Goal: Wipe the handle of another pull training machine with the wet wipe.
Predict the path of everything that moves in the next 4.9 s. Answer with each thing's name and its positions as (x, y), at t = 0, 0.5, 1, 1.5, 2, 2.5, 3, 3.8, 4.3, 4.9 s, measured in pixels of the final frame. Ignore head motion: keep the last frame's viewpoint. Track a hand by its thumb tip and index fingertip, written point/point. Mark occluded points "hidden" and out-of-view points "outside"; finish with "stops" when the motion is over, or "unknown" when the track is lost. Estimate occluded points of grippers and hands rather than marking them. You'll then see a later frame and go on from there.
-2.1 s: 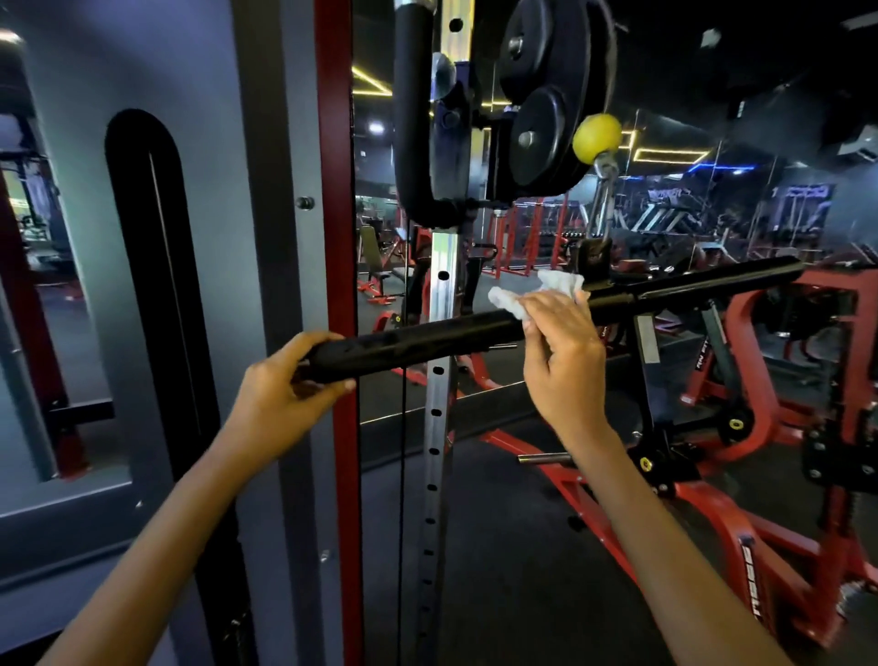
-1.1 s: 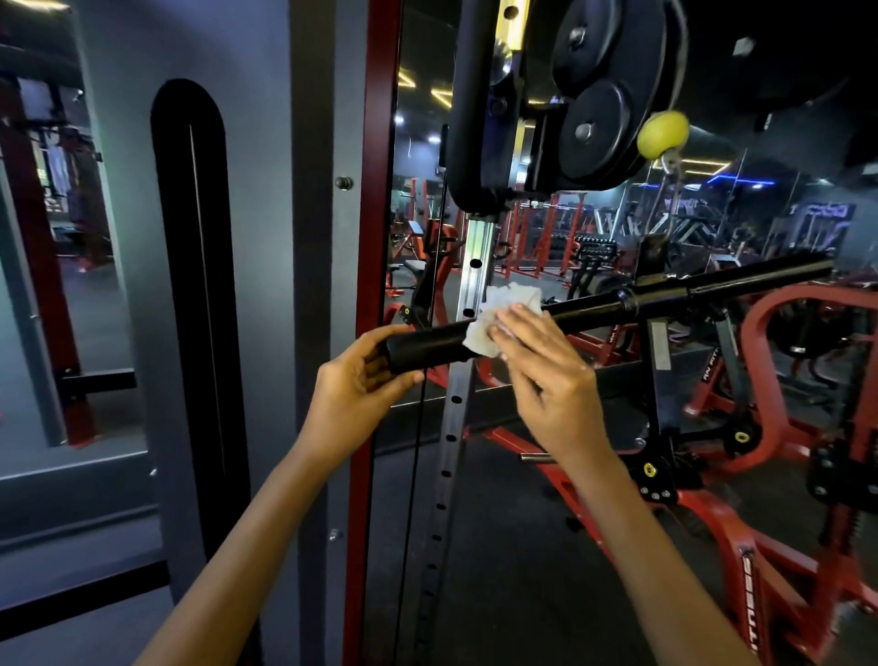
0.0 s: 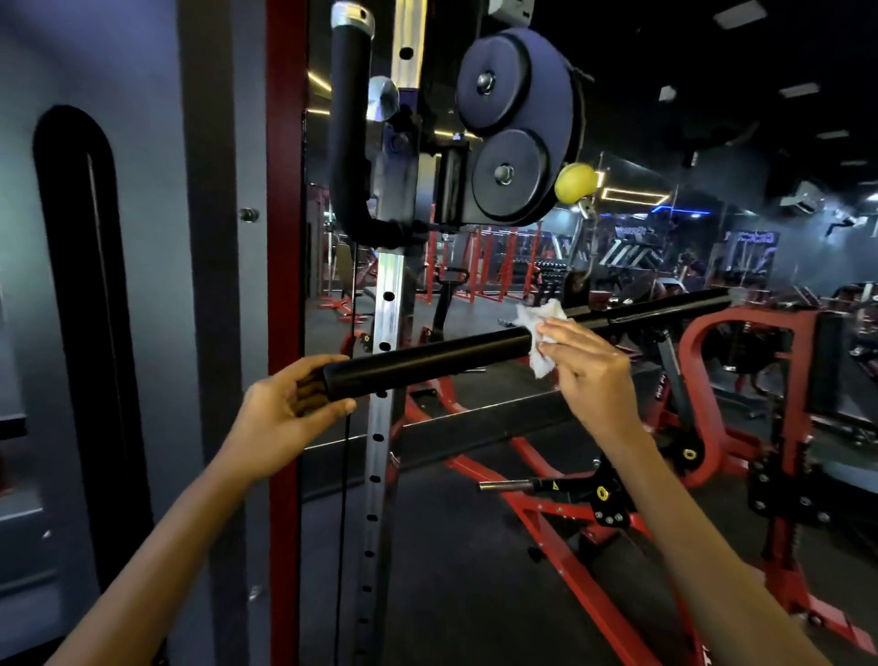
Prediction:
white wet wipe: (540, 331) (420, 206) (363, 52) (336, 21) (340, 21) (337, 25) (328, 162) (399, 220) (378, 262) (398, 225)
left hand: (348, 412)/(351, 361) (365, 220)/(322, 185) (373, 207)/(359, 190) (375, 208)/(363, 196) (373, 208)/(358, 201) (378, 242)/(362, 204) (307, 153)/(344, 171) (364, 137)/(354, 141) stops
right hand: (551, 345)/(534, 341) (438, 206)/(436, 183) (375, 95)/(369, 78) (347, 40)/(348, 57) (363, 44)/(357, 42) (359, 36)/(354, 41) (349, 170)/(343, 165) (388, 222)/(388, 223) (395, 261)/(401, 244) (404, 228)/(413, 220)

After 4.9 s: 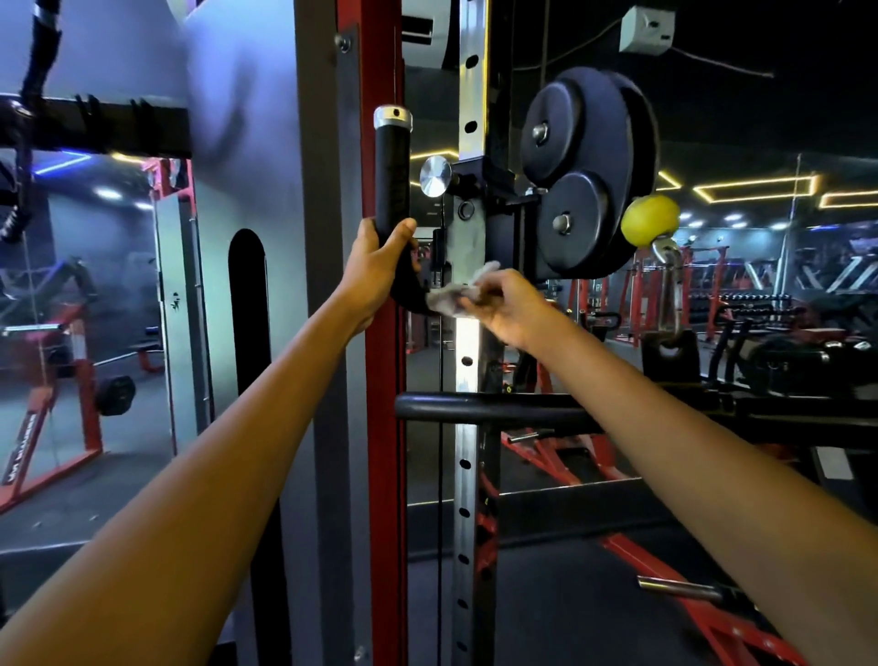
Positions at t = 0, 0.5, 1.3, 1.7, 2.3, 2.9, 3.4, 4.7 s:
white wet wipe: (460, 293) (441, 296) (430, 280) (446, 311) (441, 317) (444, 319) (469, 318) (375, 142)
left hand: (407, 220)/(400, 226) (407, 219)/(401, 226) (406, 220)/(399, 225) (406, 220)/(397, 228) (408, 218)/(400, 228) (411, 223)/(395, 231) (416, 229)/(404, 234) (449, 278)/(487, 292)
right hand: (468, 295)/(473, 286) (447, 284)/(446, 284) (442, 280)/(441, 286) (430, 282)/(426, 282) (428, 281)/(428, 286) (440, 286)/(438, 285) (464, 288)/(460, 290) (381, 168)/(387, 154)

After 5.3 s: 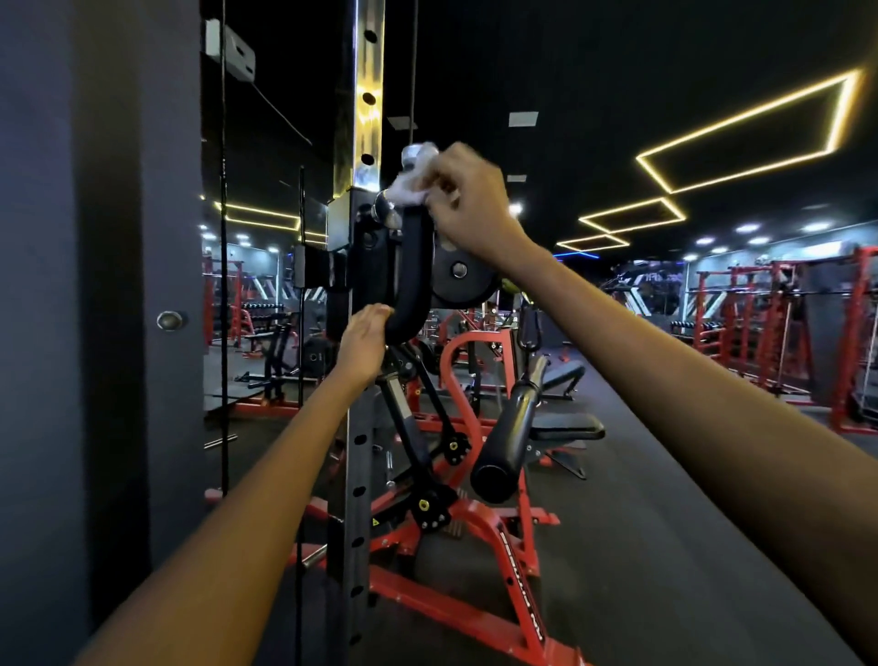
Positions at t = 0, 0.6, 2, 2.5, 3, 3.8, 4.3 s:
white wet wipe: (410, 184) (391, 232) (353, 325) (426, 254) (406, 300) (398, 257) (419, 311)
left hand: (386, 304)/(404, 317) (377, 310)/(396, 312) (377, 400)/(357, 331) (378, 405)/(351, 335) (380, 409)/(352, 336) (393, 360)/(394, 309) (393, 348)/(400, 315)
right hand: (438, 211)/(426, 207) (418, 230)/(408, 225) (365, 330)/(364, 326) (472, 257)/(428, 272) (380, 334)/(383, 322) (421, 268)/(413, 260) (422, 330)/(420, 318)

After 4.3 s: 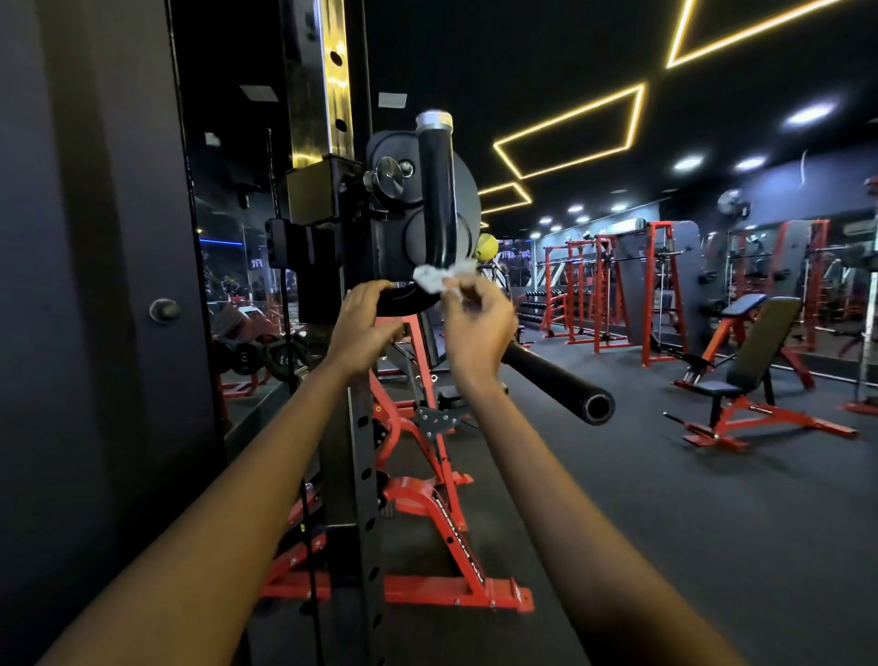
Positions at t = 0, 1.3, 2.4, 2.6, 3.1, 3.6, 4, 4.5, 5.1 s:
white wet wipe: (443, 276) (437, 130) (413, 496) (396, 582) outside hidden hidden hidden hidden
left hand: (403, 320)/(395, 288) (390, 288)/(394, 289) (377, 535)/(356, 499) (361, 636)/(338, 591) outside unknown
right hand: (447, 294)/(444, 283) (445, 169)/(433, 148) (438, 503)/(418, 484) (420, 579)/(397, 577) outside unknown

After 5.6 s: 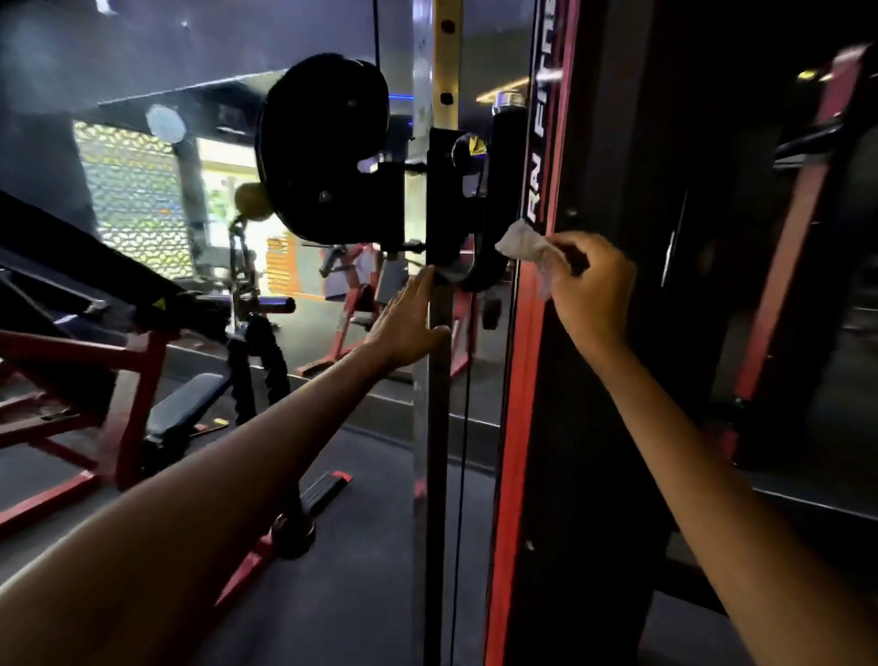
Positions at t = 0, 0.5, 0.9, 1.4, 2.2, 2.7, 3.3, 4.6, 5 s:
white wet wipe: (525, 247) (528, 191) (535, 110) (500, 160) (480, 192) (488, 182) (486, 252) (444, 325) (462, 312)
left hand: (449, 331)/(428, 265) (462, 294)/(471, 257) (469, 289)/(474, 261) (467, 297)/(474, 263) (456, 290)/(468, 248) (458, 295)/(448, 239) (453, 296)/(444, 241) (446, 322)/(426, 263) (449, 319)/(438, 264)
right hand: (544, 247)/(550, 240) (552, 180)/(554, 163) (535, 111)/(533, 101) (497, 166)/(500, 149) (478, 187)/(489, 196) (486, 170)/(494, 174) (489, 277)/(484, 253) (447, 326)/(445, 321) unknown

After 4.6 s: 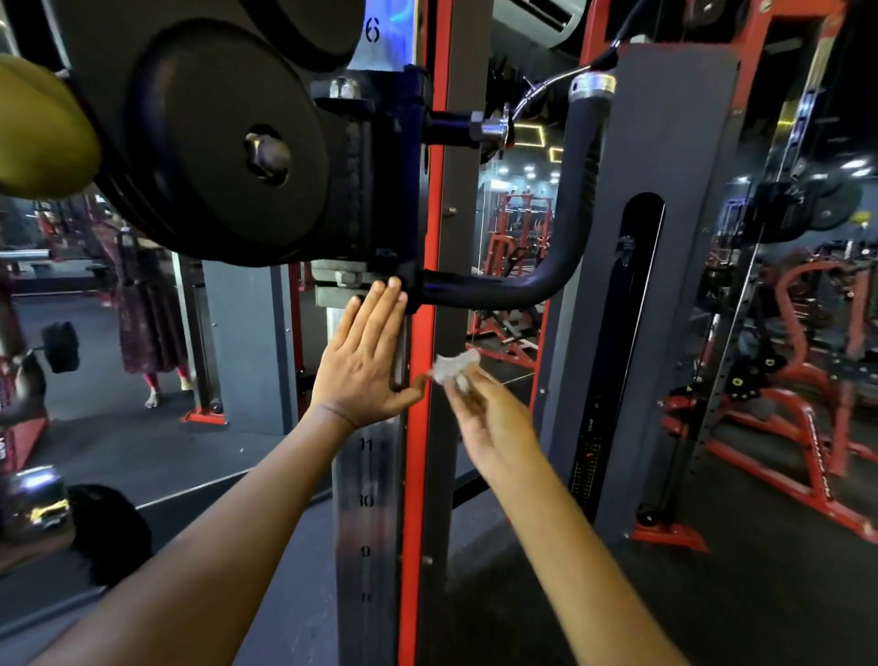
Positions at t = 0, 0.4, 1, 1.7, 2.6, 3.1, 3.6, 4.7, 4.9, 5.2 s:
white wet wipe: (454, 367) (493, 342) (552, 304) (552, 254) (519, 265) (511, 283) (585, 195) (596, 120) (587, 133) (578, 182)
left hand: (431, 364)/(399, 285) (422, 359)/(394, 284) (417, 362)/(399, 283) (418, 360)/(400, 282) (419, 362)/(394, 283) (421, 363)/(396, 282) (421, 365)/(401, 283) (456, 342)/(464, 256) (459, 333)/(453, 261) (461, 333)/(455, 263)

